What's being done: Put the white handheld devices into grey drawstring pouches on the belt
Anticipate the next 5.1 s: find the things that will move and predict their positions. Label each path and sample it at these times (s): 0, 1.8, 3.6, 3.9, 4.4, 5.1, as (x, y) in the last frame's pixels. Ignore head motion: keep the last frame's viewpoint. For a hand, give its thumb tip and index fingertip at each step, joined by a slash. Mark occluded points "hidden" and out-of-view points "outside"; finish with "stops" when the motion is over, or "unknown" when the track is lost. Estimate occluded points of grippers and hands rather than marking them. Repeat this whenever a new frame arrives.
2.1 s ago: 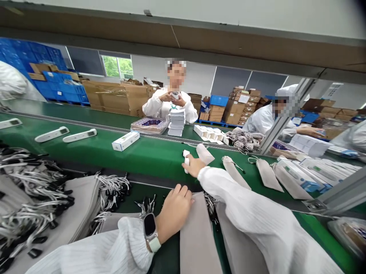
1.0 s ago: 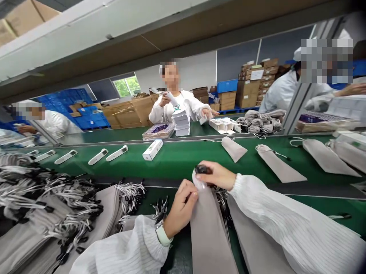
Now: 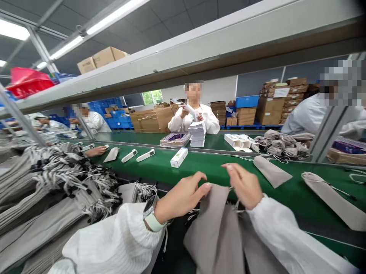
grey drawstring pouch: (207, 227) (281, 209) (279, 210) (278, 212) (276, 213) (294, 226)
left hand: (209, 186)/(209, 190) (243, 200)/(248, 212) (243, 199)/(237, 211) (241, 197)/(244, 204) (242, 205)/(230, 214) (244, 209)/(241, 214)

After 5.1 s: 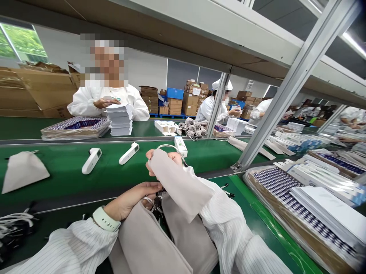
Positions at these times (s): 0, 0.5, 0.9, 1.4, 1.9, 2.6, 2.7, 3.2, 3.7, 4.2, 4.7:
grey drawstring pouch: (180, 185) (177, 187) (176, 184) hidden (177, 161) (201, 152) stops
white handheld device: (129, 154) (129, 154) (129, 154) (129, 154) (129, 154) (156, 135) (167, 128) (149, 157) hidden hidden hidden
grey drawstring pouch: (150, 245) (150, 245) (150, 245) (150, 245) (156, 244) (146, 225) (146, 225) (156, 242) (113, 249) (154, 191) (148, 211)
left hand: (163, 186)/(162, 191) (164, 194)/(167, 197) (163, 194)/(168, 189) (164, 187)/(166, 186) (148, 216)/(145, 208) (139, 208)/(133, 216) (139, 202)/(137, 211) (154, 202)/(157, 208) (131, 181)/(132, 180) (100, 202)/(87, 228) (149, 206)/(143, 236)
right hand: (166, 160)/(151, 155) (165, 160)/(152, 157) (167, 162)/(154, 158) (184, 143)/(178, 138) (190, 152)/(194, 141) unknown

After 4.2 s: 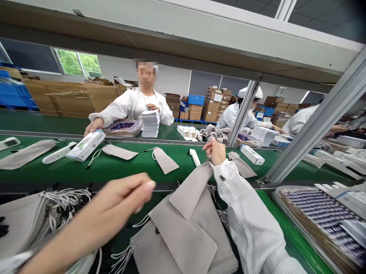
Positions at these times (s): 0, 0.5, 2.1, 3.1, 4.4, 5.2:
grey drawstring pouch: (190, 190) (192, 205) (264, 159) stops
white handheld device: (194, 157) (194, 157) (218, 146) hidden hidden hidden
grey drawstring pouch: (184, 240) (184, 240) (185, 227) (160, 237) hidden (203, 161)
grey drawstring pouch: hidden hidden (210, 231) (210, 231) (210, 231) (174, 215)
left hand: (148, 192)/(137, 210) (182, 203)/(176, 229) (168, 195)/(162, 202) (168, 182)/(169, 189) (151, 257)/(165, 243) (161, 207)/(172, 201)
right hand: (215, 137)/(206, 150) (233, 159)/(208, 179) (220, 146)/(218, 146) (170, 182)/(173, 191) unknown

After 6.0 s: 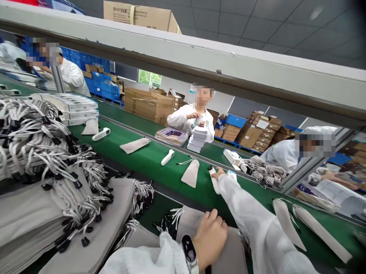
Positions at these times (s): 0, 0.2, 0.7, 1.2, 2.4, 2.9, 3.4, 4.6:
white handheld device: (230, 180) (235, 181) (242, 211) hidden hidden hidden hidden hidden
grey drawstring pouch: (230, 253) outside outside outside (343, 221) outside outside outside
white handheld device: (168, 157) (168, 157) (168, 157) (168, 157) (168, 157) (168, 157) hidden (253, 216)
grey drawstring pouch: hidden hidden hidden outside outside (250, 271) outside outside
left hand: (226, 236)/(224, 237) (239, 246)/(235, 249) (237, 224)/(234, 233) (241, 218)/(234, 217) (255, 251)/(259, 243) (232, 239)/(240, 232) (233, 240)/(236, 240) (240, 218)/(238, 224)

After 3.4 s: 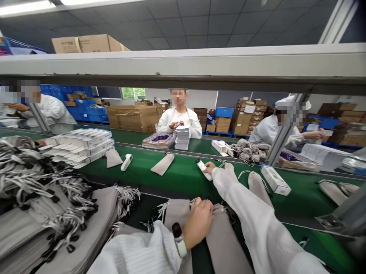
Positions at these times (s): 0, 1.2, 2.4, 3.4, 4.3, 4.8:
grey drawstring pouch: (225, 244) (222, 230) (218, 185) (244, 185) (299, 187) (299, 187)
white handheld device: (126, 161) (126, 161) (126, 161) (126, 161) (181, 168) (207, 168)
grey drawstring pouch: hidden hidden (237, 237) (237, 237) (210, 236) (211, 237)
left hand: (211, 216)/(213, 215) (208, 193)/(208, 199) (216, 203)/(219, 204) (215, 217)/(217, 207) (216, 218)/(213, 218) (215, 216)/(211, 221)

